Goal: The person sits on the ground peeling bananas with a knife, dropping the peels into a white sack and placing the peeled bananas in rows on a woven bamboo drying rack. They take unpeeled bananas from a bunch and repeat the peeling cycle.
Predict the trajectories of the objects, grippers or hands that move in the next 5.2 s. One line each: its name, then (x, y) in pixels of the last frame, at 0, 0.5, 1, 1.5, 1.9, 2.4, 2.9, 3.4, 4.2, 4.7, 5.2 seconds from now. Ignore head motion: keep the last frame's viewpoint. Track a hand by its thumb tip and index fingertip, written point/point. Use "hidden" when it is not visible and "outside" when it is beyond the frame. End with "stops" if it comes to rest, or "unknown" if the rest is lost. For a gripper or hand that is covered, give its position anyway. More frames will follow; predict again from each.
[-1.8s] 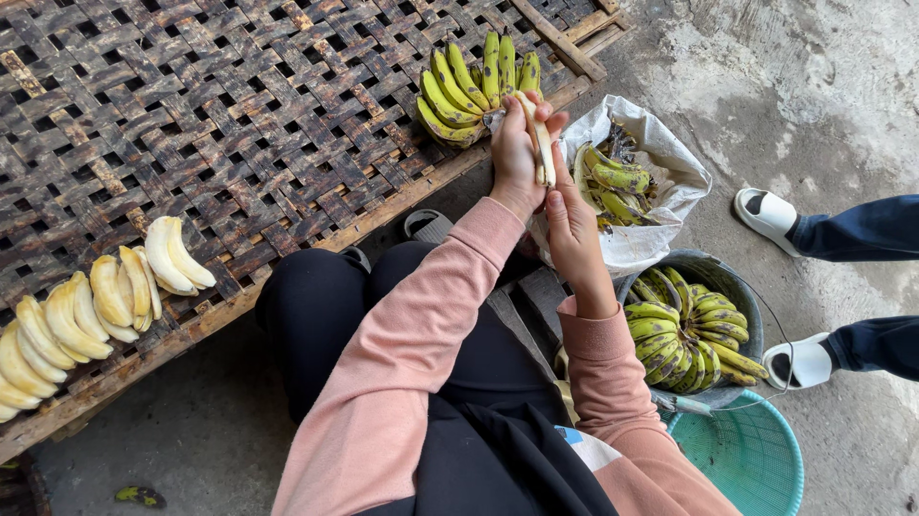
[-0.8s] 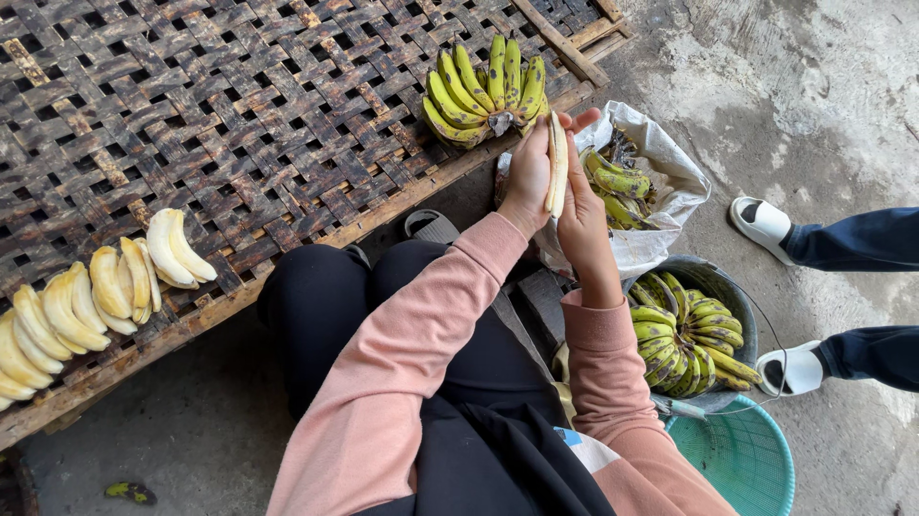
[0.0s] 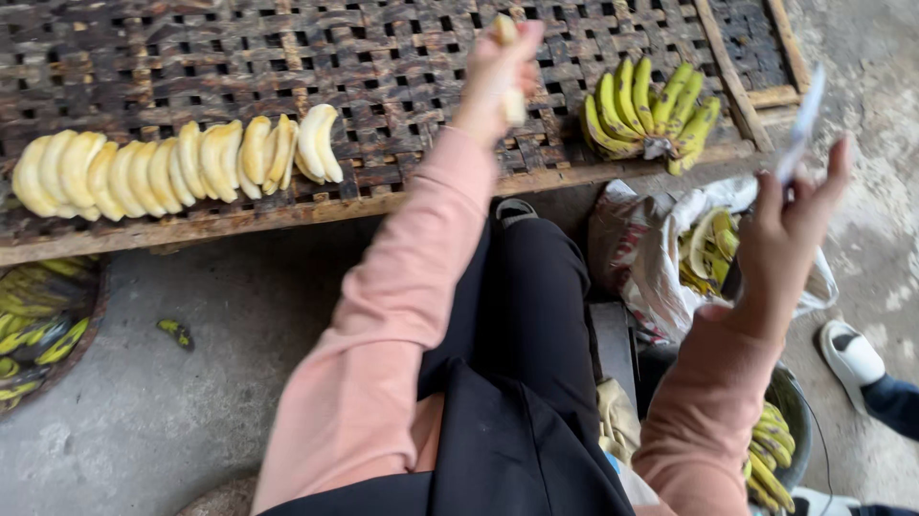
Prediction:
kitchen knife: (787, 165) (751, 318) (749, 355) (726, 375) (719, 365) (747, 312) (768, 273) (756, 258) (716, 236) (718, 233) (786, 232)
peeled banana: (510, 69) (291, 137) stops
small banana: hidden hidden hidden (577, 107) (571, 170) (752, 201) (756, 246) (751, 230) (723, 216) (713, 223) (710, 242)
left hand: (534, 33)/(526, 38) (307, 104)/(280, 93) (589, 188)/(623, 122) (629, 120)/(632, 115) (620, 132)/(605, 111) (756, 156)/(754, 158) (753, 202)/(765, 217) (749, 191)/(760, 210) (725, 177)/(739, 205) (705, 208)/(719, 194) (722, 242)/(740, 218)
right hand: (767, 187)/(849, 151) (749, 313)/(792, 303) (777, 348)/(754, 328) (756, 366)/(729, 339) (751, 358)/(727, 331) (761, 303)/(799, 272) (748, 287)/(815, 253) (740, 274)/(798, 232) (701, 255)/(756, 212) (715, 248)/(752, 217) (798, 224)/(781, 221)

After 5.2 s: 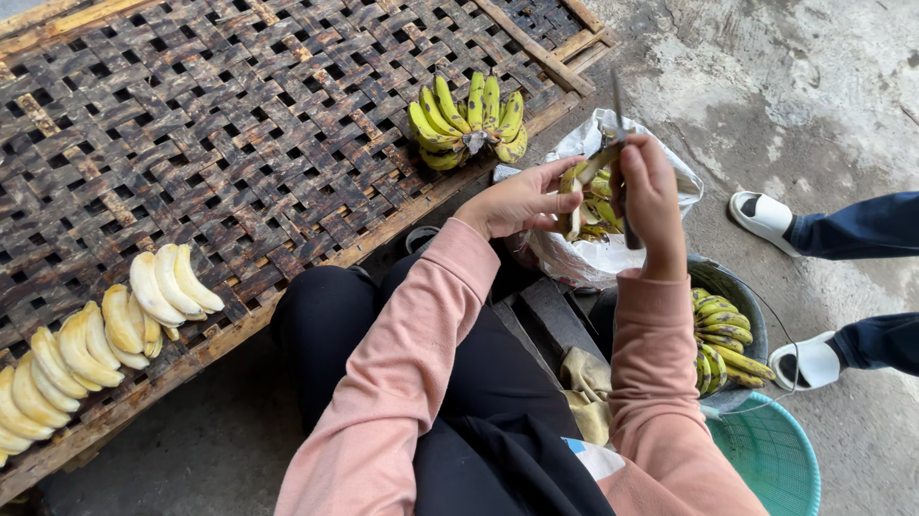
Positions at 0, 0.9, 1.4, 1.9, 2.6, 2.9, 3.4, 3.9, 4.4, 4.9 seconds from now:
kitchen knife: (625, 161) (629, 142) (632, 149) (634, 163) (632, 147) (631, 159) (652, 188) (610, 177) (699, 125) (577, 210)
small banana: (572, 198) (574, 160) (572, 174) (561, 152) (580, 169) (574, 175) (515, 139) (552, 158) (563, 198) (535, 175)
left hand: (576, 195)/(587, 165) (573, 161)/(576, 136) (558, 151)/(573, 150) (543, 126)/(561, 119) (583, 153)/(589, 150) (569, 140)/(585, 136) (485, 117)/(502, 119) (536, 129)/(547, 122) (581, 161)/(599, 177) (520, 119)/(535, 107)
right hand: (629, 150)/(617, 153) (594, 146)/(599, 143) (600, 155)/(601, 149) (612, 152)/(608, 144) (600, 152)/(605, 150) (607, 149)/(606, 150) (640, 165)/(635, 167) (579, 192)/(582, 188) (692, 134)/(691, 138) (585, 229)/(581, 194)

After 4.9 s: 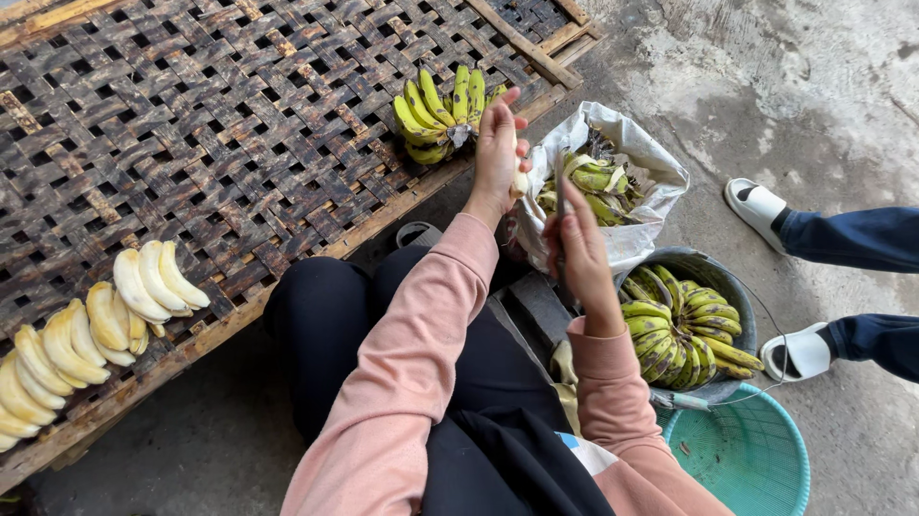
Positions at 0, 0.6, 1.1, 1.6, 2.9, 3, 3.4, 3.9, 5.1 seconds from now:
kitchen knife: (560, 201) (520, 199) (516, 198) (524, 194) (485, 96) (506, 86) (609, 212) (630, 235) (637, 260)
small banana: (517, 165) (493, 146) (500, 161) (517, 176) (473, 159) (450, 147) (94, 240) (112, 299) (112, 299)
left hand: (503, 109)/(517, 97) (459, 109)/(489, 106) (458, 123)/(489, 122) (488, 133)/(510, 142) (465, 102)/(494, 88) (446, 91)/(462, 89) (124, 224)/(100, 221) (196, 163)/(151, 143) (424, 113)/(414, 90)
right hand: (567, 219)/(564, 184) (532, 223)/(529, 184) (522, 219)/(527, 178) (522, 209)/(528, 166) (537, 132)/(504, 69) (537, 127)/(522, 55) (605, 241)/(631, 196) (623, 253)/(655, 214) (632, 279)/(660, 244)

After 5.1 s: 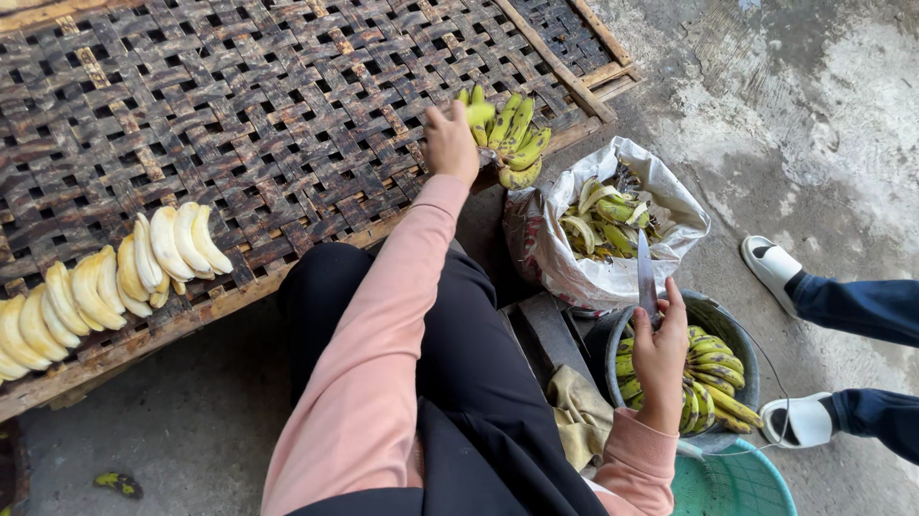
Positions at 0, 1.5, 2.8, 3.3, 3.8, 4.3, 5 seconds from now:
kitchen knife: (646, 294) (644, 199) hidden (662, 175) (651, 190) (662, 243) (681, 220)
small banana: (472, 115) (604, 151) (621, 182) (618, 181) (589, 201) (569, 176) (549, 143)
left hand: (461, 126)/(455, 103) (606, 161)/(612, 133) (613, 182)/(633, 179) (605, 176)/(614, 171) (606, 201)/(618, 173) (569, 158)/(583, 153) (532, 128)/(540, 117)
right hand: (639, 311)/(671, 282) (671, 181)/(639, 177) (700, 187)/(696, 189) (646, 168)/(633, 169) (628, 188)/(623, 192) (682, 194)/(681, 190) (658, 198)/(658, 191)

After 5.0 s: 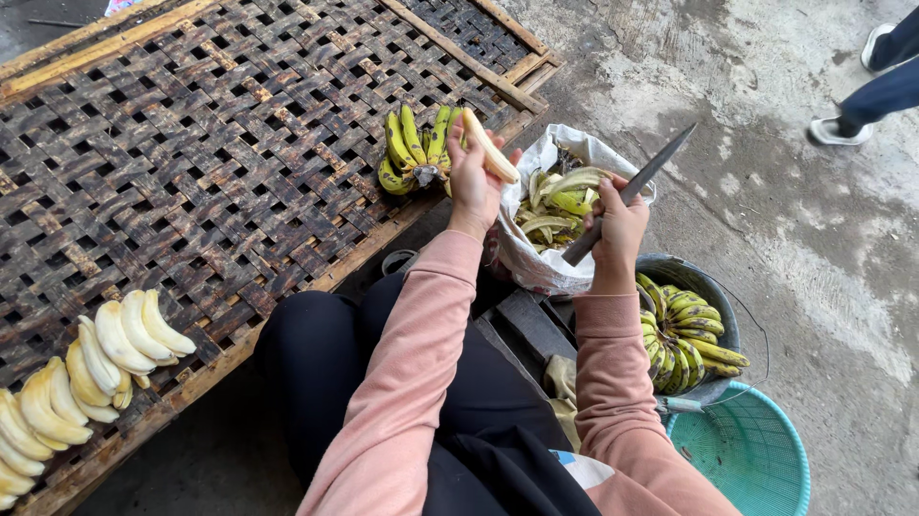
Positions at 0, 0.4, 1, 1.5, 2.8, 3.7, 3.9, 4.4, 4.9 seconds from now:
kitchen knife: (630, 192) (527, 207) (503, 212) (515, 206) (593, 176) (644, 303) (650, 289) (653, 307) (655, 331)
small banana: (488, 146) (478, 165) (485, 175) (502, 185) (465, 169) outside (17, 374) (42, 356) (75, 378)
left hand: (468, 135)/(474, 123) (452, 135)/(471, 119) (442, 138)/(467, 135) (479, 147)/(500, 149) (460, 146)/(467, 119) outside (47, 346)/outside (54, 337)/(26, 352) (182, 226)/(131, 199)
right hand: (604, 176)/(603, 169) (523, 233)/(528, 190) (510, 237)/(509, 196) (514, 218)/(513, 180) (587, 198)/(608, 194) (625, 275)/(655, 257) (629, 276)/(663, 258) (635, 296)/(668, 277) (642, 308)/(680, 289)

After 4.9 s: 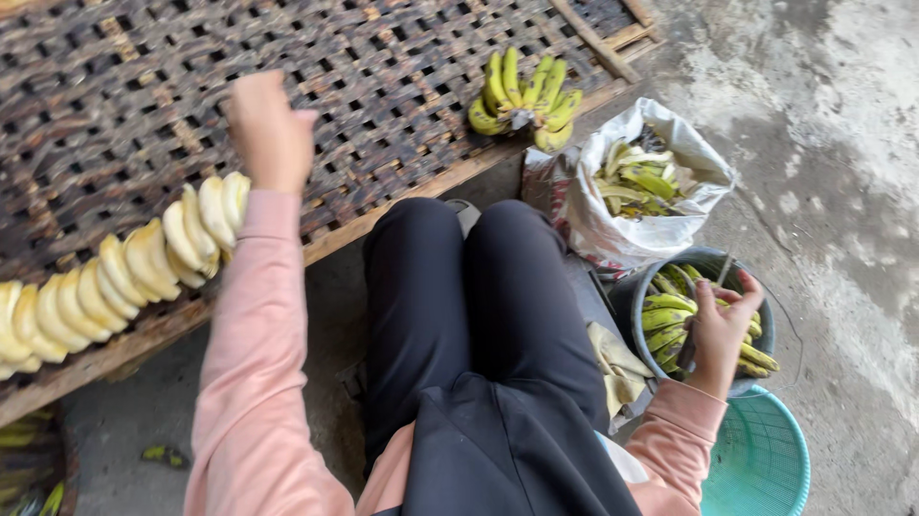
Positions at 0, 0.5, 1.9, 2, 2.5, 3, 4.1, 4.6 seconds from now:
kitchen knife: (707, 308) (723, 315) (714, 118) (707, 130) (684, 199) (723, 151) (723, 164) (732, 127)
small banana: (553, 138) (559, 124) (681, 115) (678, 120) (638, 68) (661, 121) (672, 121) (678, 140)
left hand: (311, 113)/(280, 77) (572, 121)/(580, 105) (661, 122)/(674, 94) (654, 121)/(673, 99) (639, 73)/(639, 57) (662, 119)/(665, 120) (656, 123)/(666, 121) (660, 137)/(658, 139)
right hand: (701, 284)/(741, 273) (715, 300)/(751, 288) (731, 107)/(703, 116) (738, 117)/(699, 123) (708, 171)/(687, 179) (682, 150)/(701, 134) (700, 151)/(699, 147) (708, 123)/(702, 124)

